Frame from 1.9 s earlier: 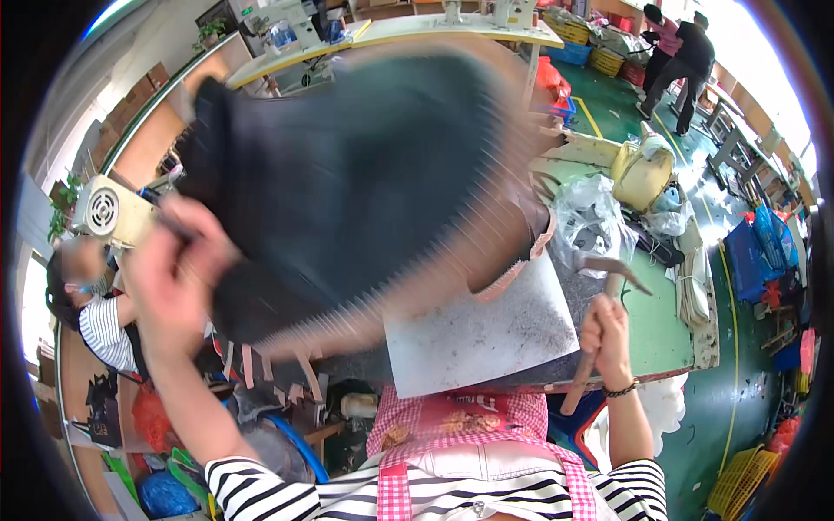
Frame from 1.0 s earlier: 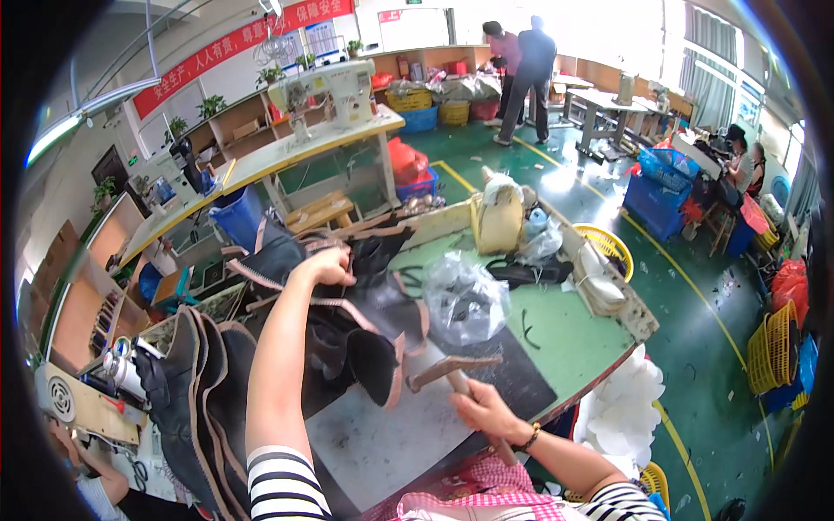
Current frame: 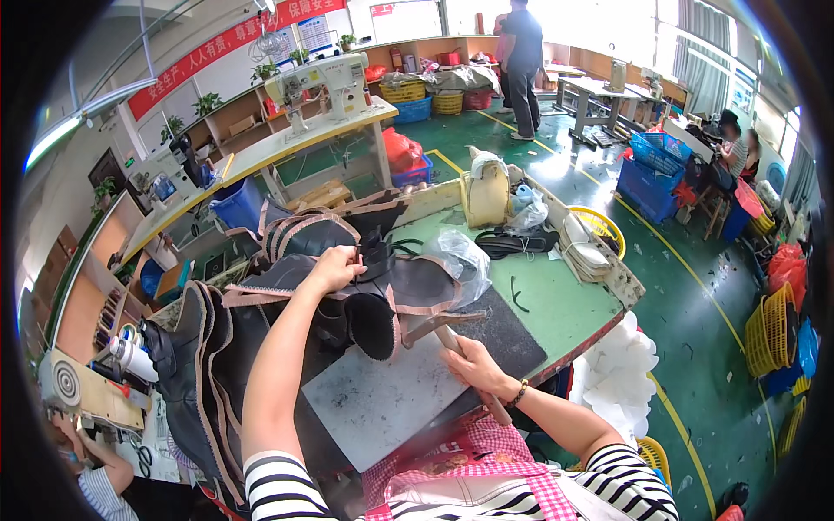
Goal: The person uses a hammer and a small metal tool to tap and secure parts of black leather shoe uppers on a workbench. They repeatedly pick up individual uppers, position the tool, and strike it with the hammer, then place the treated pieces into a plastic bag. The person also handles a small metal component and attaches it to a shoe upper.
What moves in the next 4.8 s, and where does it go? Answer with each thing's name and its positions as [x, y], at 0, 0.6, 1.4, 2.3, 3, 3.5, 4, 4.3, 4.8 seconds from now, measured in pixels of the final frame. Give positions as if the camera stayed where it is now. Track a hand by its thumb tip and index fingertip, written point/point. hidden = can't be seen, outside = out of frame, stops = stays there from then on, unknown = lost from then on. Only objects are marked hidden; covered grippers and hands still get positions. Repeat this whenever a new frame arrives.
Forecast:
wooden-handled hammer: [453, 344] [452, 343] [441, 383] [408, 351] [427, 336] [434, 371] [424, 361] [432, 352] [476, 319]
small metal punch: [357, 258] [364, 215] [336, 383] [366, 404] [367, 401] [368, 393] [371, 393] [373, 393] hidden
black leather shoe upper: [371, 280] [358, 259] [388, 414] [390, 422] [393, 417] [398, 417] [404, 418] [404, 415] [399, 409]
left hand: [363, 271]/[356, 266] [362, 237]/[355, 229] [352, 384]/[351, 386] [379, 401]/[375, 402] [375, 398]/[370, 398] [385, 389]/[382, 391] [390, 392]/[387, 394] [386, 392]/[386, 395] [403, 398]/[393, 396]
right hand: [442, 352]/[449, 357] [443, 349]/[452, 356] [449, 396]/[427, 378] [414, 373]/[401, 359] [413, 373]/[397, 359] [444, 388]/[454, 374] [424, 374]/[422, 360] [442, 371]/[454, 359] [471, 329]/[480, 334]

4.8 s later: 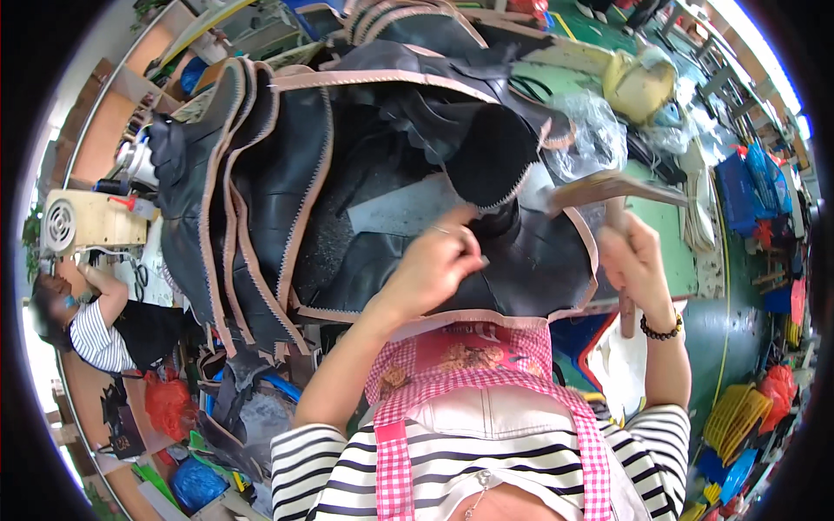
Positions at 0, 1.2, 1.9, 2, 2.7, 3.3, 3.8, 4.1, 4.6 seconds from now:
wooden-handled hammer: [618, 221] [607, 220] [625, 222] [641, 226] [476, 271] [483, 283] [515, 233] [491, 258] [488, 257]
small metal punch: hidden hidden hidden [425, 253] [390, 271] [398, 274] [405, 276] [396, 269] [415, 268]
black leather shoe upper: [463, 271] [194, 193] stops
black leather shoe upper: hidden [471, 95] [467, 279] [458, 288] [431, 297] [428, 298] [435, 299] stops
left hand: [482, 264]/[471, 257] [472, 80]/[459, 71] [458, 265]/[447, 259] [434, 276]/[424, 271] [408, 273]/[405, 271] [421, 280]/[417, 278] [417, 275]/[413, 274] [417, 269]/[413, 271] [431, 267]/[429, 267]
right hand: [608, 229]/[610, 240] [570, 213]/[572, 229] [625, 215]/[619, 221] [631, 219]/[628, 230] [503, 294]/[493, 273] [492, 297]/[490, 278] [507, 278]/[490, 251] [510, 281]/[521, 272] [512, 283]/[514, 264]

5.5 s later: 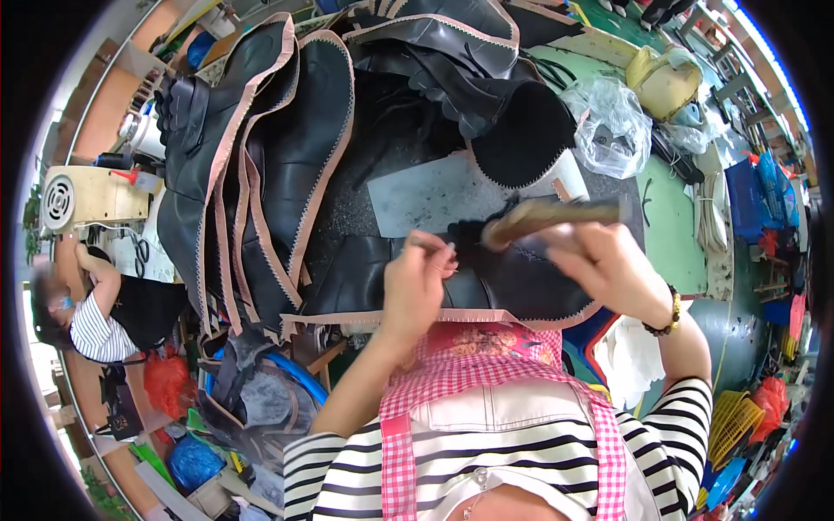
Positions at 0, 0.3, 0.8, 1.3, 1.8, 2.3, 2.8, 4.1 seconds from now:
wooden-handled hammer: [554, 224] [675, 195] [609, 181] [617, 66] [623, 166] [652, 231] [665, 224] [665, 224]
black leather shoe upper: [456, 280] [469, 292] [203, 151] [205, 132] stops
black leather shoe upper: [489, 111] [489, 111] [489, 111] [522, 64] [507, 96] [512, 102] [512, 102] [445, 74]
black leather shoe upper: hidden [436, 45] [436, 45] [458, 26] [420, 1] outside outside hidden
left hand: [449, 249]/[445, 250] [479, 310]/[480, 297] [176, 106]/[173, 111] [436, 15]/[428, 20] [418, 20]/[405, 25] outside outside outside/[389, 5]
right hand: [556, 258]/[559, 244] [668, 176]/[662, 191] [590, 160]/[595, 172] [591, 91]/[608, 78] [610, 167]/[623, 148] [637, 224]/[655, 218] [504, 184]/[467, 163] [507, 73]/[492, 71]

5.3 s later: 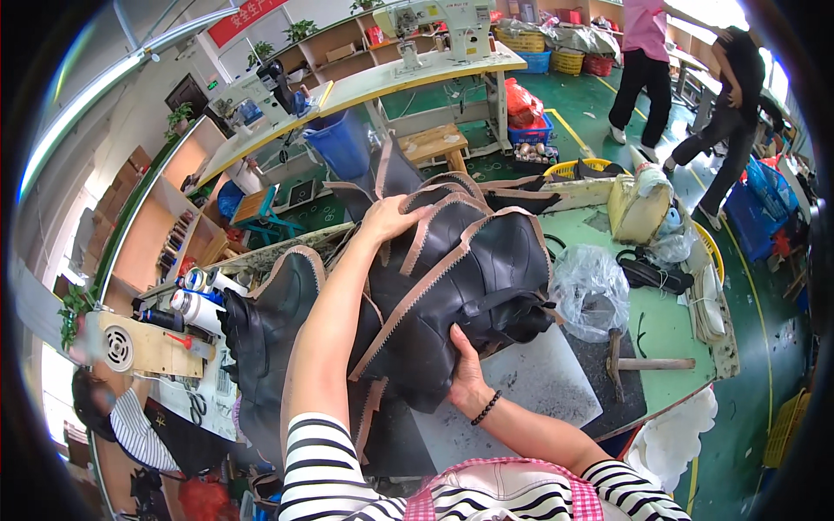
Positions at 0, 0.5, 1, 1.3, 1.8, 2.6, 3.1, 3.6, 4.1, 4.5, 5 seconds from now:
black leather shoe upper: [456, 306] [464, 305] [730, 185] [730, 184] [584, 267] [584, 267] [584, 267] hidden hidden hidden hidden
stack of black leather shoe uppers: [437, 234] [464, 245] [653, 249] [643, 186] [581, 350] [581, 350] [581, 350] [600, 364] [619, 326] [608, 269] [610, 251]
stack of black leather shoe uppers: hidden hidden [405, 304] [405, 304] [405, 304] [435, 262] [638, 123] [643, 253] [639, 238] stops
left hand: [429, 210]/[411, 208] [442, 224]/[435, 244] [649, 103]/[649, 161] [660, 291]/[671, 277] [366, 392]/[355, 371] [325, 370]/[299, 355] [319, 372]/[295, 360] [544, 386]/[557, 343] [581, 294]/[584, 285] [553, 309]/[536, 299] [529, 274]/[516, 276]
right hand: [455, 323]/[421, 326] [449, 336]/[444, 325] [725, 231]/[717, 227] [721, 218]/[722, 202] [549, 217]/[539, 165] [448, 247]/[444, 218] [680, 149]/[693, 127] [605, 303]/[604, 296] [601, 306]/[614, 279] [649, 251]/[655, 241] [659, 239]/[661, 226]

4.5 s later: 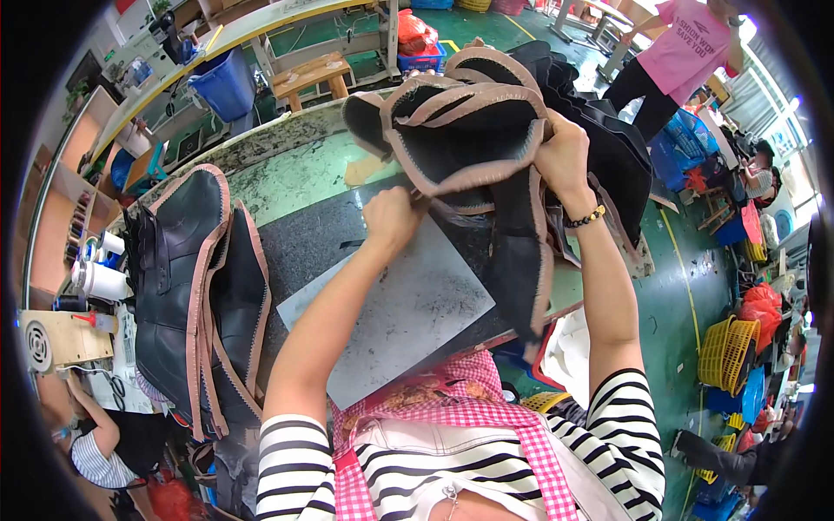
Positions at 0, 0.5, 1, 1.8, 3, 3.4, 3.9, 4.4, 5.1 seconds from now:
small metal punch: hidden hidden hidden hidden [332, 242] [347, 264] [333, 267] hidden hidden
stack of black leather shoe uppers: [469, 137] [475, 126] [475, 117] [523, 84] [475, 220] stops
clear plastic bag of parts: hidden hidden hidden [392, 165] [314, 219] [324, 218] [321, 212] [320, 218] [332, 194]
left hand: [427, 204]/[409, 197] [396, 170]/[384, 174] [418, 179]/[403, 184] [355, 140]/[352, 149] [333, 271]/[333, 264] [340, 276]/[339, 265] [332, 276]/[331, 265] [329, 257]/[327, 245] [328, 244]/[328, 240]
right hand: [525, 130]/[531, 121] [537, 119]/[539, 107] [547, 106]/[546, 94] [599, 82]/[599, 66] [343, 213]/[334, 214] [347, 238]/[341, 235] [337, 244]/[336, 239] [362, 188]/[334, 169] [378, 177]/[374, 172]

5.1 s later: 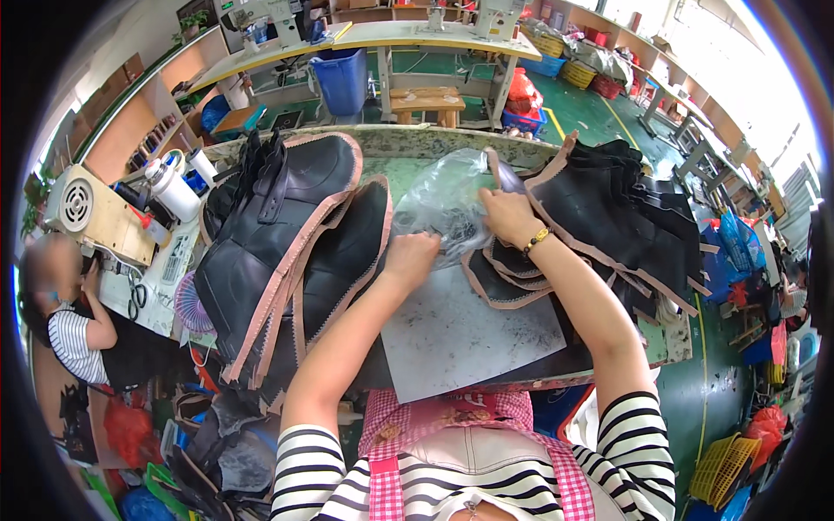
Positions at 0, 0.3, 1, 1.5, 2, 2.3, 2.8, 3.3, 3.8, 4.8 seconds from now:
small metal punch: hidden hidden hidden hidden hidden hidden hidden [411, 257] [425, 309] [461, 440]
clear plastic bag of parts: [446, 208] [425, 209] [420, 211] [426, 217] [427, 218] [429, 235] [412, 225] [424, 233] [437, 230] [445, 237]
small metal component: hidden hidden hidden hidden hidden hidden hidden [449, 261] [485, 323] [480, 404]
left hand: [428, 252]/[428, 248] [429, 257]/[428, 246] [425, 259]/[424, 257] [427, 253]/[421, 236] [432, 242]/[431, 229] [411, 243]/[407, 237] [409, 256]/[418, 224] [440, 268]/[432, 254] [435, 254]/[436, 246] [457, 409]/[472, 408]
right hand: [491, 208]/[488, 203] [454, 225]/[442, 221] [442, 221]/[443, 218] [456, 245]/[455, 242] [434, 251]/[427, 242] [466, 233]/[465, 232] [441, 222]/[440, 219] [460, 263]/[459, 258] [494, 328]/[497, 328] [485, 403]/[482, 390]

